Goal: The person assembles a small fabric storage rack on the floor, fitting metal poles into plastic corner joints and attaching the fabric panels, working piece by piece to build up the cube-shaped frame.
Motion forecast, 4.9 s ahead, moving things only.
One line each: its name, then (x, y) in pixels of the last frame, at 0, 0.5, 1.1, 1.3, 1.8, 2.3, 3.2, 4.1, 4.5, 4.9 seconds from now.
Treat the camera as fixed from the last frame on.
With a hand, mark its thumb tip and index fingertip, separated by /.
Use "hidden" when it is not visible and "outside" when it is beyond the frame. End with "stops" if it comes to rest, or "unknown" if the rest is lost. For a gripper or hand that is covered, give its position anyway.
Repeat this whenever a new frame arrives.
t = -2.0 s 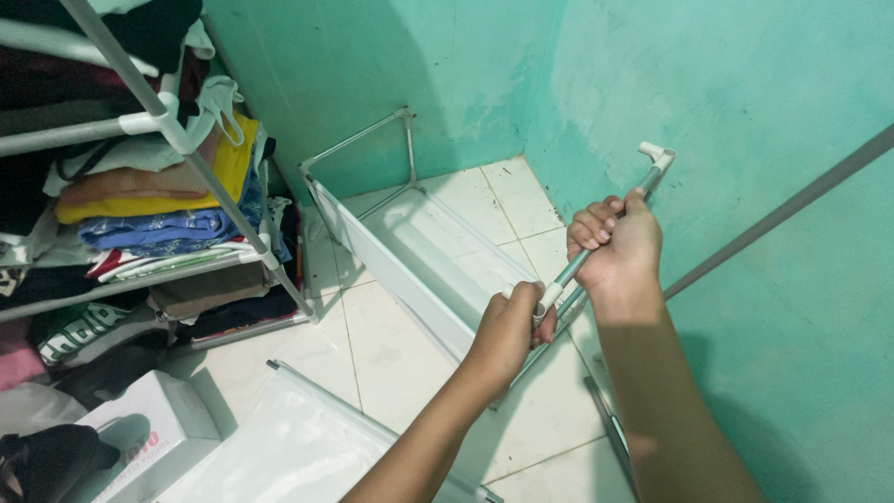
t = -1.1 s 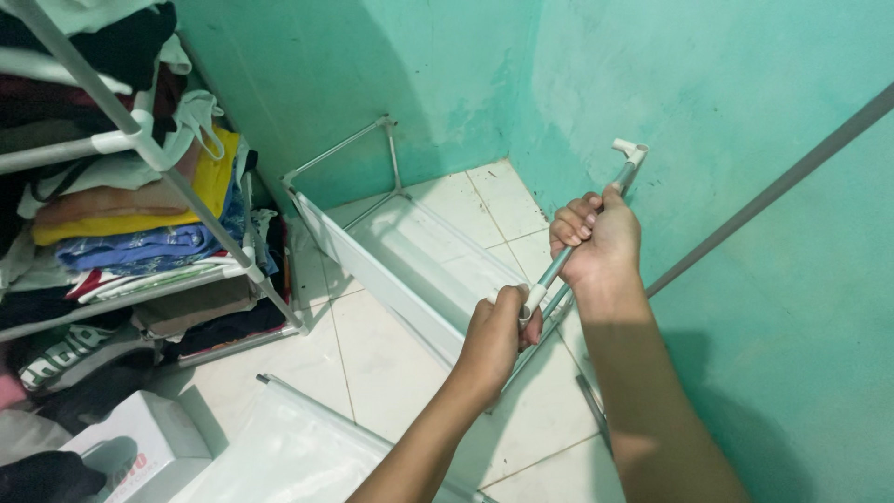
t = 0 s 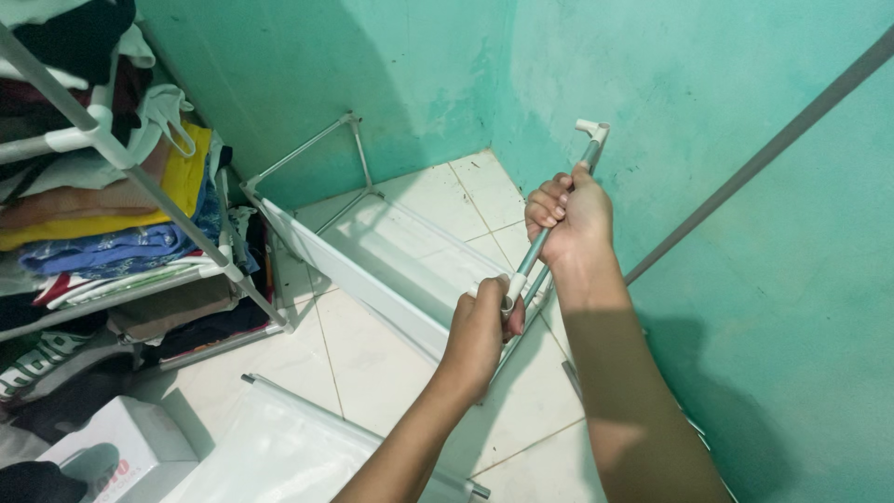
short silver metal pole: (557, 210) (556, 208) (553, 208) (555, 209) (552, 213) (554, 212) (538, 224) stops
metal pole with white corner joint: (507, 303) (507, 304) (507, 307) (507, 315) (510, 316) (502, 337) (471, 375) stops
metal pole with white corner joint: (592, 161) (592, 161) (592, 161) (592, 161) (592, 161) (592, 161) (577, 200) stops
left hand: (498, 276)/(513, 328) (498, 276)/(511, 332) (495, 279)/(508, 334) (498, 283)/(514, 336) (499, 282)/(524, 333) (516, 272)/(532, 279) (502, 277)/(493, 302) (501, 279)/(492, 298) (509, 269)/(500, 293) (505, 278)/(491, 302)
right hand: (585, 162)/(568, 186) (584, 159)/(566, 183) (580, 159)/(566, 184) (580, 156)/(566, 180) (578, 161)/(564, 183) (576, 173)/(548, 202) (609, 158)/(576, 172) (591, 146)/(578, 166) (594, 157)/(579, 179) (595, 154)/(583, 175)

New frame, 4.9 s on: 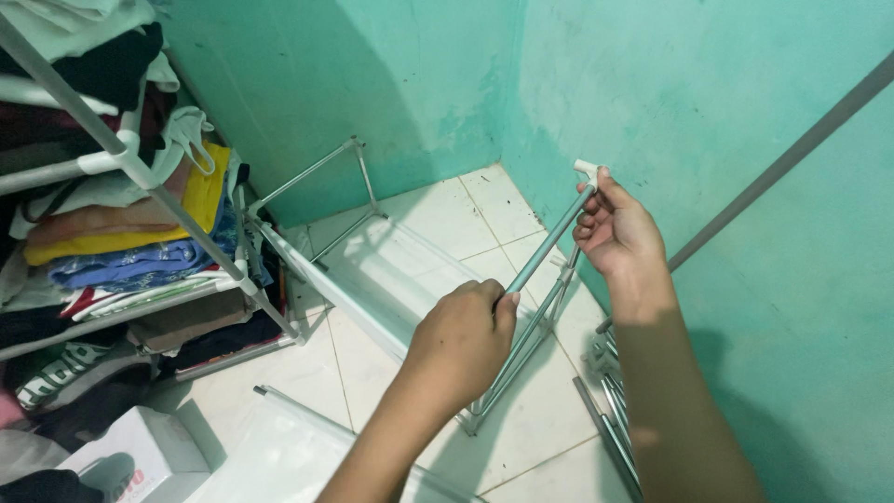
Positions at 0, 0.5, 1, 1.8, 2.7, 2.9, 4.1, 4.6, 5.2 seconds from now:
short silver metal pole: (548, 243) (557, 248) (574, 230) (700, 231) hidden hidden hidden hidden hidden
left hand: (513, 293)/(499, 317) (515, 297)/(500, 327) (523, 279)/(519, 306) (520, 286)/(513, 277) (511, 295)/(509, 299) (512, 293)/(509, 296) (439, 294)/(450, 285) (450, 369)/(449, 343) (485, 401)/(472, 379)
right hand: (603, 169)/(592, 190) (611, 168)/(599, 179) (613, 176)/(581, 203) (763, 144)/(737, 171) (621, 341)/(621, 338) (613, 337)/(609, 335) (614, 346)/(613, 342) (599, 316)/(596, 309) (579, 231)/(572, 245)

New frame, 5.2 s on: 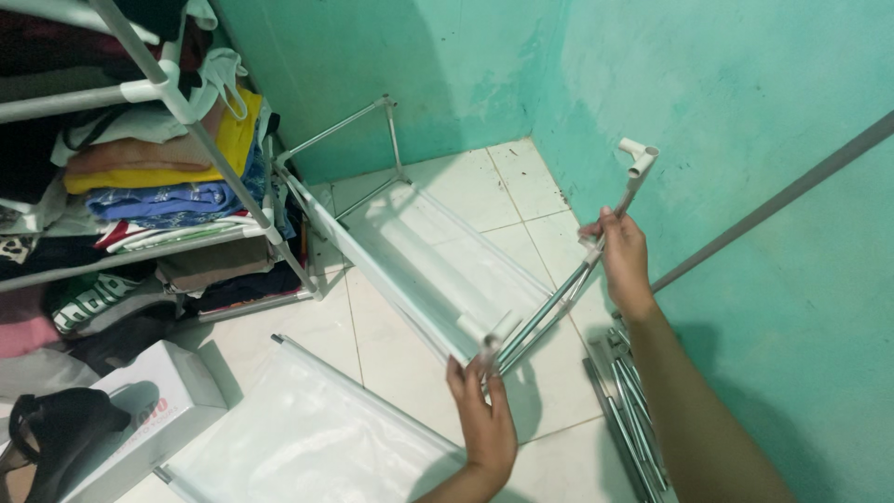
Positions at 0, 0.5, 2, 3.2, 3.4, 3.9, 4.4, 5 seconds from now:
metal rack frame with white fabric panels: (430, 254) (478, 237) (457, 238) stops
metal pole with white corner joint: (487, 361) (467, 301) (352, 288) (351, 259) (353, 267) (342, 273) (439, 167) (758, 198)
metal pole with white corner joint: (624, 203) (737, 169) (604, 290) stops
left hand: (493, 372)/(483, 350) (494, 340)/(496, 326) (413, 321)/(386, 296) (423, 335)/(421, 329) (429, 335)/(417, 326) (423, 331)/(413, 320) (411, 318)/(408, 292) (445, 305)/(443, 280)
right hand: (607, 213)/(597, 227) (707, 167)/(689, 198) (375, 315)/(388, 304) (362, 291)/(375, 318) (366, 290)/(383, 327) (365, 320)/(400, 318) (465, 192)/(463, 226) (734, 180)/(724, 204)

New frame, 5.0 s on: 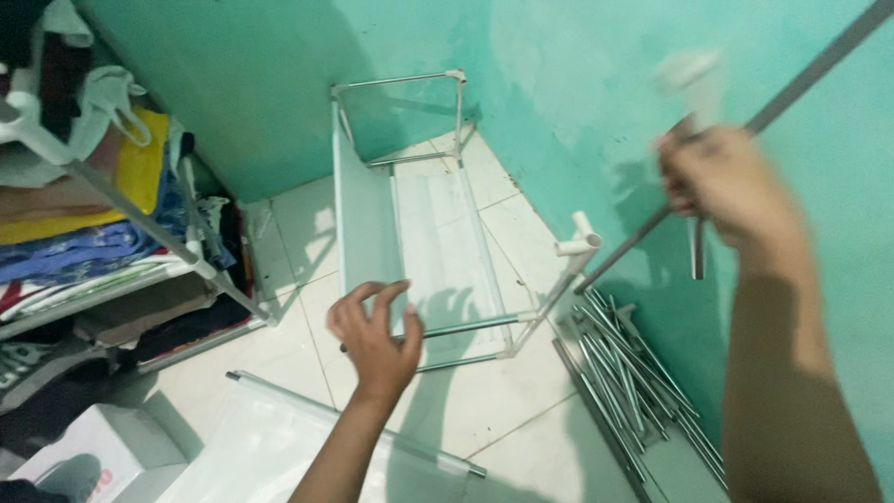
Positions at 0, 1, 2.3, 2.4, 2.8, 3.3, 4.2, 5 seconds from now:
metal pole with white corner joint: (560, 284) (560, 284) (572, 285) (572, 290) (559, 276) (567, 278) (594, 275) hidden
left hand: (409, 311)/(403, 286) (534, 329)/(525, 294) (551, 318)/(542, 304) (550, 319)/(541, 306) (548, 310)/(536, 296) (547, 312)/(535, 298) (540, 321)/(523, 279) (491, 317)/(467, 323)
right hand: (670, 148)/(664, 172) (598, 265)/(605, 277) (577, 244)/(604, 263) (588, 254)/(611, 264) (569, 196)/(571, 232) (594, 199)/(578, 229) (577, 265)/(592, 261) (602, 342)/(613, 339)

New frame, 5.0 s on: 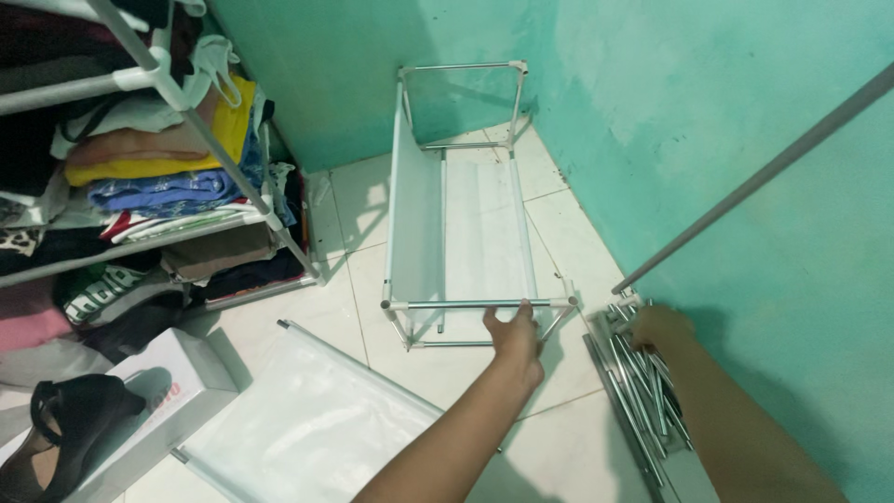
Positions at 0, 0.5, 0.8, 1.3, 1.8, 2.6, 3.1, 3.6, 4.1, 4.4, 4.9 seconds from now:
metal rack frame with white fabric panels: (461, 217) (458, 219) (431, 222) (392, 161) (434, 155) (468, 179) (471, 196) (472, 215) (473, 234) (473, 225) (472, 221)
left hand: (524, 305)/(499, 309) (487, 296)/(481, 291) (463, 262)/(456, 249) (445, 206)/(448, 168) (347, 146)/(387, 129) (306, 262)/(309, 258) (312, 277)/(305, 267) (321, 294)/(316, 285) (331, 306)/(331, 299) (330, 303)/(329, 295) (319, 302)/(318, 297)
right hand: (634, 348)/(646, 347) (558, 279)/(571, 294) (560, 289)/(569, 301) (590, 242)/(607, 234) (611, 237)/(610, 232) (650, 220)/(650, 218) (634, 236)/(629, 247) (613, 251)/(610, 258) (612, 266)/(610, 274) (611, 259)/(607, 268) (620, 251)/(622, 258)

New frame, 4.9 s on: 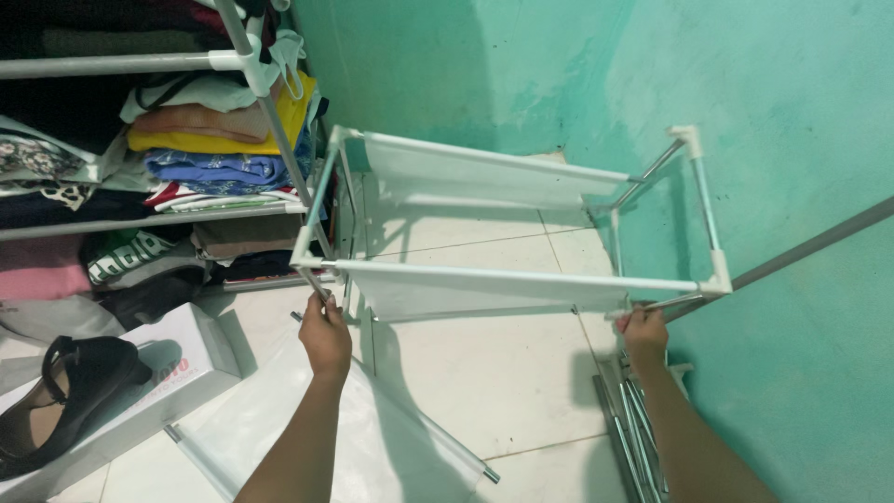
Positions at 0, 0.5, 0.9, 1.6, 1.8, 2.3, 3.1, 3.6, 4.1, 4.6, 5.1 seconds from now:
metal rack frame with white fabric panels: (496, 245) (495, 265) (495, 257) (496, 260) (495, 261) (500, 238) (472, 271) (473, 260) (455, 260) (453, 255) (447, 258)
long gray pole frame: (782, 260) (782, 260) (782, 260) (782, 260) (782, 260) (782, 260) (782, 260) (782, 260) (782, 260) (831, 186) (850, 159)
left hand: (332, 300)/(331, 295) (347, 321)/(346, 318) (346, 307)/(345, 306) (349, 313)/(348, 308) (349, 321)/(349, 315) (341, 268)/(335, 255) (328, 242)/(332, 238) (348, 250)/(322, 222) (574, 234)/(551, 174) (827, 208)/(820, 173) (830, 182)/(829, 158)
right hand: (635, 298)/(636, 305) (628, 322)/(623, 328) (628, 313)/(623, 317) (625, 323)/(622, 328) (624, 325)/(620, 330) (648, 278)/(654, 284) (665, 260)/(664, 244) (663, 263)/(662, 252) (643, 269)/(634, 263) (624, 258)/(615, 242) (599, 275)/(592, 259)

